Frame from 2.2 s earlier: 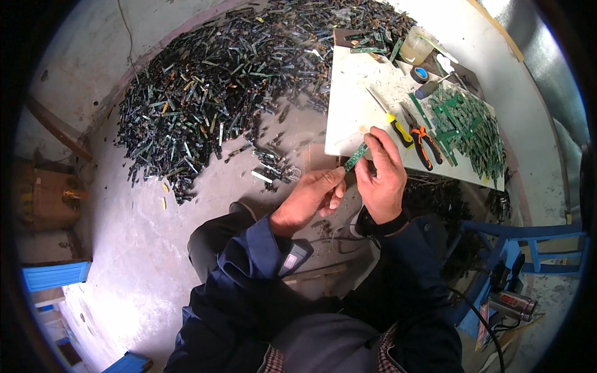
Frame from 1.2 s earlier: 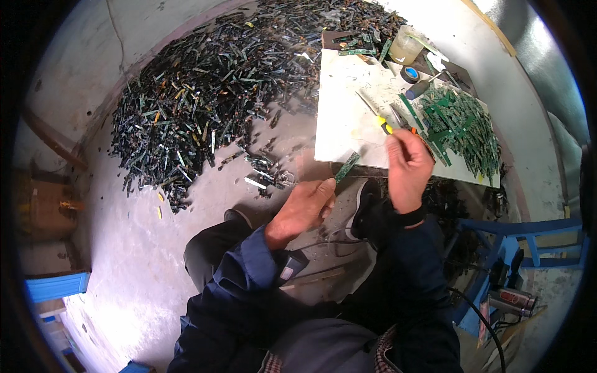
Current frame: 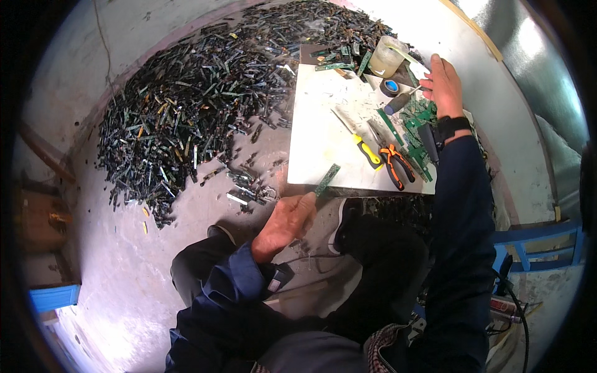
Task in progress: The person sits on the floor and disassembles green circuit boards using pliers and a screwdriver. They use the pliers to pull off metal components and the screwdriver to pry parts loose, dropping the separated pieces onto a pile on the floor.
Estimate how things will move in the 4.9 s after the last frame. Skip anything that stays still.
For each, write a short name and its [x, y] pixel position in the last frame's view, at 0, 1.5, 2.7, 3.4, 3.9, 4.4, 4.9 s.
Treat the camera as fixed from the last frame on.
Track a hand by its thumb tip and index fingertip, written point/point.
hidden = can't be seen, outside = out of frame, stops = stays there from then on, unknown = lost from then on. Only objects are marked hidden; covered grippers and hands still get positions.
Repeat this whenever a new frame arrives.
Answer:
green circuit board strip: [326, 181] [321, 171] [310, 163] stops
pale green toothbrush: [409, 59] [408, 67] [337, 181] [346, 177] [353, 168] [335, 181] [327, 190]
left hand: [314, 194]/[311, 220] [310, 185]/[312, 215] [298, 178]/[304, 201] [299, 175]/[301, 199] [296, 175]/[298, 198] [289, 173]/[295, 187] [289, 172]/[292, 190]
right hand: [429, 58]/[433, 62] [423, 79]/[422, 86] [371, 201]/[367, 203] [378, 196]/[372, 197] [376, 195]/[368, 200] [361, 203]/[353, 206] [361, 205]/[353, 208]

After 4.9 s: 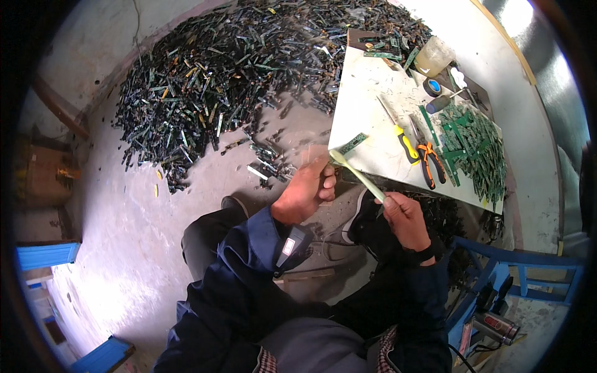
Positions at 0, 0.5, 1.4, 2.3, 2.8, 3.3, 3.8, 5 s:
green circuit board strip: [349, 146] [347, 148] [352, 154] [351, 154] [350, 153] [361, 175] [370, 167] [340, 153]
pale green toothbrush: [360, 176] [386, 160] [384, 175] [385, 171] [401, 157] [367, 158] [385, 136] [361, 167]
left hand: [325, 151]/[325, 170] [327, 154]/[325, 171] [334, 162]/[329, 182] [334, 163]/[331, 184] [335, 163]/[332, 184] [346, 172]/[340, 194] [329, 158]/[334, 193] [331, 162]/[330, 189]
right hand: [391, 197]/[381, 198] [405, 190]/[394, 194] [414, 195]/[404, 202] [408, 195]/[401, 201] [418, 186]/[410, 191] [378, 181]/[384, 163] [373, 170]/[369, 176] [387, 188]/[383, 198]

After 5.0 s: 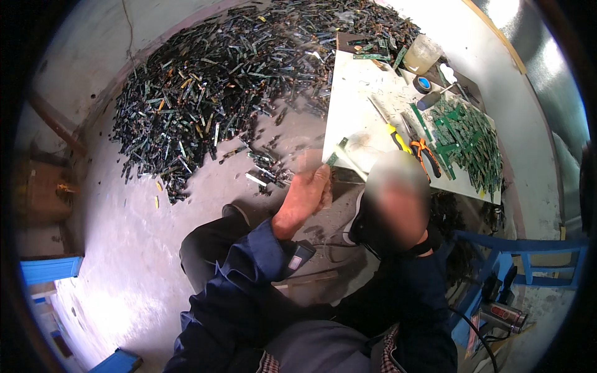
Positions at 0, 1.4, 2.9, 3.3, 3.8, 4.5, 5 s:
green circuit board strip: [336, 154] [342, 153] [340, 153] [343, 151] [343, 154] [339, 158] [351, 158]
pale green toothbrush: [356, 167] [356, 172] [377, 160] [381, 157] [372, 162] [375, 160] [362, 172]
left hand: [328, 163]/[328, 190] [320, 160]/[323, 171] [329, 168]/[327, 179] [332, 168]/[332, 180] [332, 167]/[331, 181] stops
right hand: [383, 186]/[380, 196] [383, 184]/[378, 200] [396, 177]/[395, 190] [394, 177]/[392, 191] [390, 180]/[388, 194] [394, 173]/[390, 191] [391, 180]/[388, 198]

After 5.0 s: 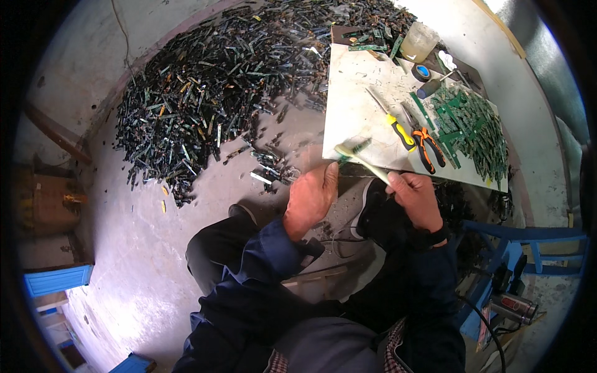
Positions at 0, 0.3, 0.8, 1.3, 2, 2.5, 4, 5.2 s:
pale green toothbrush: [366, 165] [366, 163] [377, 161] [375, 139] [492, 143] [519, 156] [430, 37] [430, 37]
left hand: [337, 166]/[330, 177] [332, 159]/[333, 186] [328, 154]/[332, 184] [333, 159]/[335, 184] [348, 176]/[342, 203] [354, 184]/[346, 206] [323, 207]/[311, 213] [284, 197]/[279, 195]
right hand: [395, 173]/[393, 190] [394, 176]/[392, 193] [399, 176]/[398, 190] [381, 165]/[380, 175] [479, 150]/[473, 154] [513, 153]/[507, 156] [472, 97]/[462, 96] [474, 256]/[477, 255]

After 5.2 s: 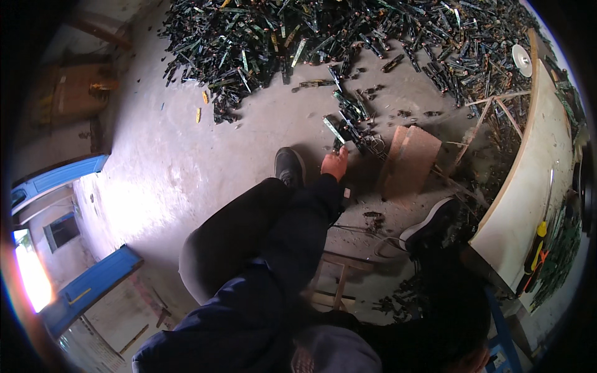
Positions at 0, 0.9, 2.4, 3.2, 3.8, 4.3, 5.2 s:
circuit board strip with black plastic: [333, 130] [331, 127] [337, 141] [359, 307] outside outside outside
left hand: [345, 157]/[340, 151] [339, 135]/[331, 148] [346, 144]/[350, 157] [372, 240]/[372, 252] [357, 326]/[360, 321] [371, 351]/[357, 341] [361, 327]/[362, 324]
right hand: [476, 353]/[477, 351] [484, 358]/[481, 350] [478, 351]/[484, 345] [444, 311]/[458, 291] [356, 333]/[349, 330] [415, 334]/[408, 323] [415, 327]/[404, 320]

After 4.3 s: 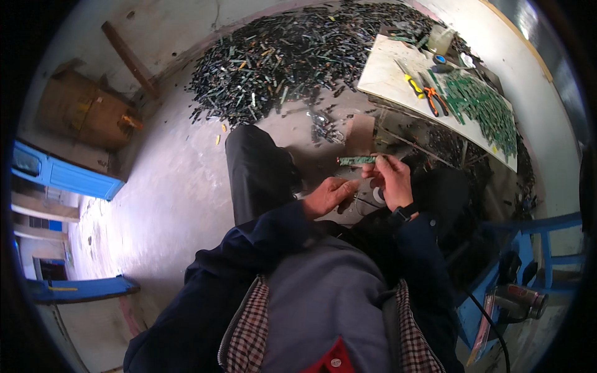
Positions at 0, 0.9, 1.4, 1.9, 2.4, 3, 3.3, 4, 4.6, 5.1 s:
circuit board strip with black plastic: [358, 160] [358, 171] [354, 172] [354, 174] [358, 170] [355, 174] stops
left hand: [353, 177]/[348, 203] [337, 160]/[346, 187] [336, 163]/[340, 191] [337, 165]/[341, 195] [342, 168]/[345, 192] [351, 177]/[343, 191] [351, 177]/[343, 190] [352, 182]/[339, 186] stops
right hand: [380, 159]/[372, 159] [380, 162]/[372, 166] [375, 163]/[362, 167] [373, 165]/[363, 166] [372, 166]/[364, 164] [365, 168]/[364, 168] [366, 170]/[363, 166] [365, 171]/[363, 178] stops

